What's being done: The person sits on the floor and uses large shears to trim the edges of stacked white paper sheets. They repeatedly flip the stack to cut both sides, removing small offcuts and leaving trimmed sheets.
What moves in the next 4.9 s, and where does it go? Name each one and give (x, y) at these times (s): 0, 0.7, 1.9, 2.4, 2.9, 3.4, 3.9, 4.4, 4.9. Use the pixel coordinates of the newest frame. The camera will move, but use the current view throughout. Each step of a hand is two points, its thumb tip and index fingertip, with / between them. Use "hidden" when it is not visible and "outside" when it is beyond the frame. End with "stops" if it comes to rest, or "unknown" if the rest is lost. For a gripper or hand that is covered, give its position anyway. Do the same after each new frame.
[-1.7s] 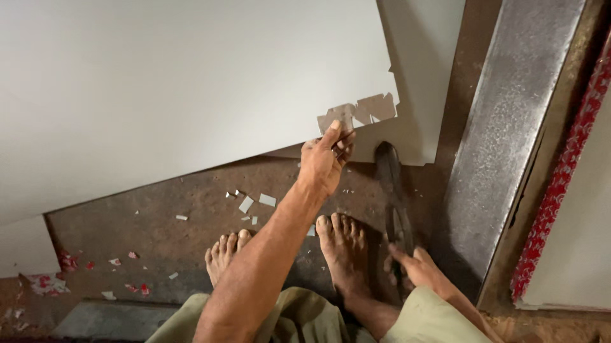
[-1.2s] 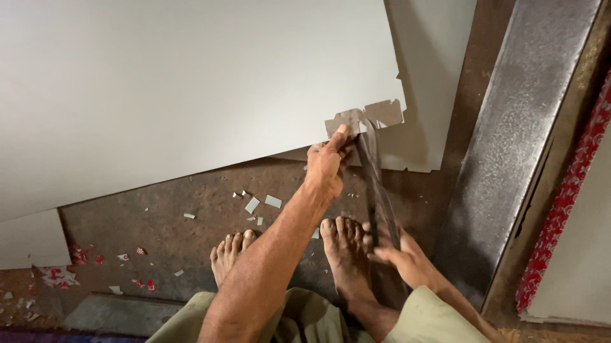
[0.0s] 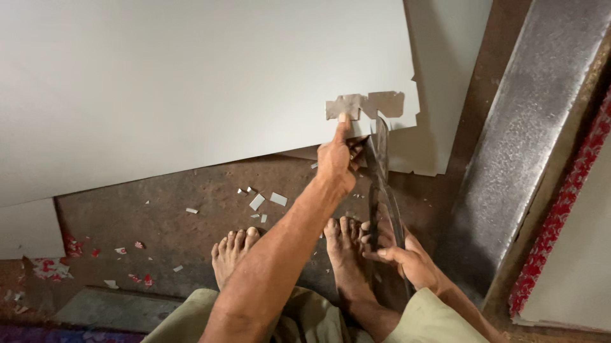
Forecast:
large metal shears: (383, 186) (396, 164) (381, 182) (376, 208) (394, 247) (378, 218) (398, 222) (398, 222) hidden
small notched metal template: (365, 106) (294, 140) (294, 140) (294, 140) (292, 138) (233, 187) (175, 236) stops
white sheet with notched corners: (205, 81) (214, 78) (191, 126) (193, 118) (197, 67) (197, 67) (197, 67) outside outside
left hand: (345, 121)/(357, 134) (339, 119)/(353, 127) (336, 192)/(345, 196) (322, 189)/(319, 196) (316, 170)/(300, 153) (234, 204)/(250, 170) (141, 183)/(146, 183) (150, 181)/(170, 184) (156, 174)/(170, 184)
right hand: (385, 252)/(378, 212) (395, 216)/(389, 185) (423, 193)/(427, 178) (402, 233)/(406, 227) (407, 287)/(415, 285) (390, 245)/(400, 247) (392, 163)/(397, 143) (354, 90)/(356, 91) (387, 142)/(383, 144)

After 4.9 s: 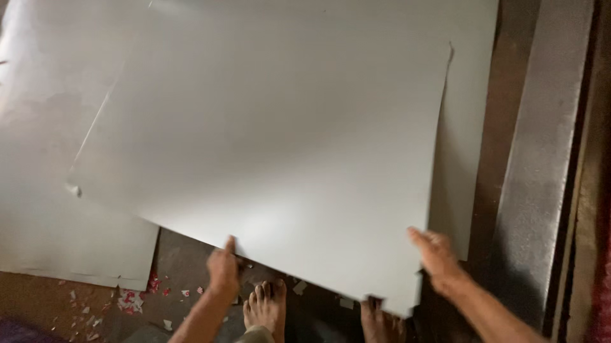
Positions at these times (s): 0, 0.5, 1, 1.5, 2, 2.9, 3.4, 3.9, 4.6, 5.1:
white sheet with notched corners: (277, 133) (255, 143) (262, 118) (375, 127) (354, 125) (266, 168) stops
white sheet with red patterned back: (52, 143) (52, 143) (52, 143) (52, 143) (52, 143) (52, 143) (32, 218) (44, 220) (44, 188) (70, 204)
left hand: (230, 238)/(236, 248) (226, 281)/(237, 289) (233, 280)/(246, 277) (242, 232)/(248, 243) (204, 158)/(190, 143) (118, 261)/(119, 267) (99, 266)/(102, 275) (106, 273)/(115, 277) (92, 228)/(102, 229) (116, 255)/(125, 257)
right hand: (411, 231)/(409, 235) (398, 184)/(390, 193) (381, 126)/(410, 148) (475, 216)/(487, 197) (420, 230)/(417, 228) (393, 252)/(395, 259) unknown

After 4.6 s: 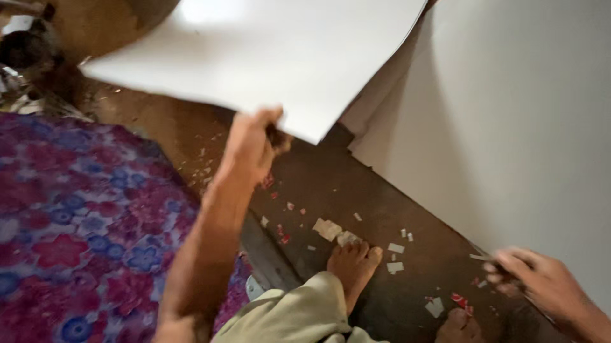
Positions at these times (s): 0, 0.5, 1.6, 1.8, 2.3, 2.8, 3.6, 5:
small notched metal template: (334, 232) (334, 232) (334, 232) (334, 232) (341, 242) (434, 282) outside outside
white sheet with red patterned back: (277, 52) (259, 79) (361, 133) (370, 142) (426, 154) (444, 156) (434, 141) (438, 157)
left hand: (273, 111)/(279, 117) (255, 142)/(260, 148) (276, 193)/(297, 189) (280, 183)/(295, 174) (322, 247)/(334, 228) (413, 282)/(446, 259) (434, 254)/(427, 262) (469, 276)/(469, 279)
right hand: (504, 254)/(497, 265) (497, 280)/(489, 287) (442, 219)/(432, 224) (473, 230)/(460, 235) (492, 266)/(486, 271) (492, 313)/(485, 298) outside outside

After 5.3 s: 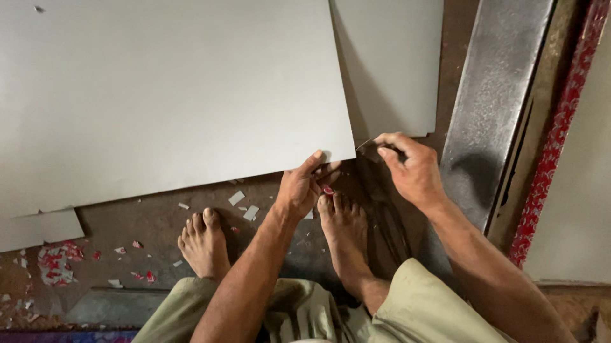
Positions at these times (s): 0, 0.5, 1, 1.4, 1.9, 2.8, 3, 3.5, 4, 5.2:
large metal shears: (382, 210) (382, 210) (382, 210) (382, 210) (382, 210) (398, 178) (395, 164) (394, 162) (394, 156) (336, 181)
small notched metal template: (370, 144) (349, 153) (352, 150) (342, 151) (328, 152) stops
white sheet with red patterned back: (167, 95) (171, 107) (174, 105) (173, 100) (170, 77) (227, 64) (222, 64) (213, 68) (211, 72) (140, 130)
left hand: (318, 153)/(323, 151) (322, 150)/(326, 152) (319, 153)/(321, 153) (316, 150)/(320, 150) (319, 142)/(322, 143) (371, 123)/(378, 124) (371, 122)/(379, 127) (373, 121)/(381, 126) (375, 120)/(381, 123) (267, 187)/(270, 187)
right hand: (381, 148)/(377, 138) (357, 152)/(355, 148) (353, 142)/(347, 144) (347, 133)/(346, 138) (378, 229)/(399, 208) (386, 228)/(389, 193) (379, 212)/(379, 180) (377, 206)/(379, 176) (374, 204)/(380, 175) (376, 197)/(361, 189)

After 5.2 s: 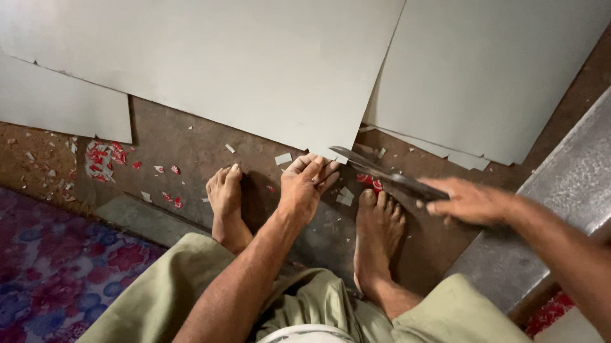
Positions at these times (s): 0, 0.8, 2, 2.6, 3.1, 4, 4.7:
large metal shears: (391, 178) (390, 176) (425, 210) hidden hidden (435, 244) (435, 244)
small notched metal template: (366, 152) (366, 152) (366, 152) (366, 152) (366, 152) hidden (411, 109)
white sheet with red patterned back: (220, 57) (226, 75) (225, 41) outside outside (177, 2) (191, 23)
left hand: (318, 158)/(321, 159) (342, 165)/(344, 172) (312, 135)/(322, 147) (287, 144)/(261, 79) (300, 57)/(281, 25) (308, 98)/(322, 97) (357, 110)/(360, 108)
right hand: (427, 209)/(411, 195) (423, 207)/(405, 177) (425, 246)/(427, 236) (435, 114)/(443, 81) unknown

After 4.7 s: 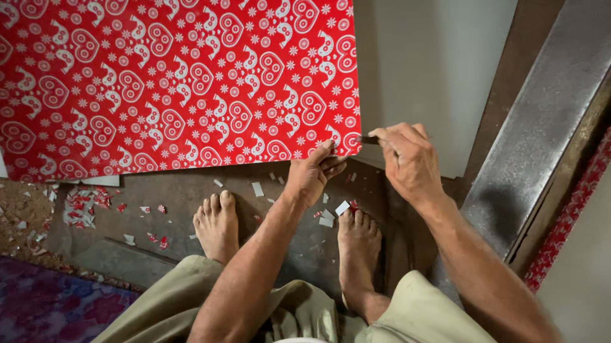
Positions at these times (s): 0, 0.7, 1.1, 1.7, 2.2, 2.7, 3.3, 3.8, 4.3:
large metal shears: (403, 224) (403, 224) (403, 224) (403, 224) (403, 224) (403, 224) (360, 217) (336, 168) (334, 167)
small notched metal template: (369, 140) (362, 145) (383, 128) (379, 122) (383, 176) (368, 187) hidden hidden hidden
white sheet with red patterned back: (181, 81) (187, 95) (196, 99) (202, 103) (201, 95) (214, 103) (225, 109) (224, 106) (220, 108)
left hand: (327, 146)/(328, 144) (331, 144)/(335, 144) (346, 152)/(351, 151) (343, 156)/(346, 154) (341, 155)/(340, 155) (351, 152)/(349, 150) (357, 150)/(359, 148) (360, 143)/(355, 136) (364, 141)/(364, 139)
right hand: (385, 139)/(373, 132) (366, 149)/(367, 139) (381, 129)/(384, 126) (375, 125)/(378, 121) (374, 172)/(376, 168) (376, 261)/(404, 245) (379, 288)/(377, 270) (361, 239)/(371, 205) (364, 225)/(369, 201)

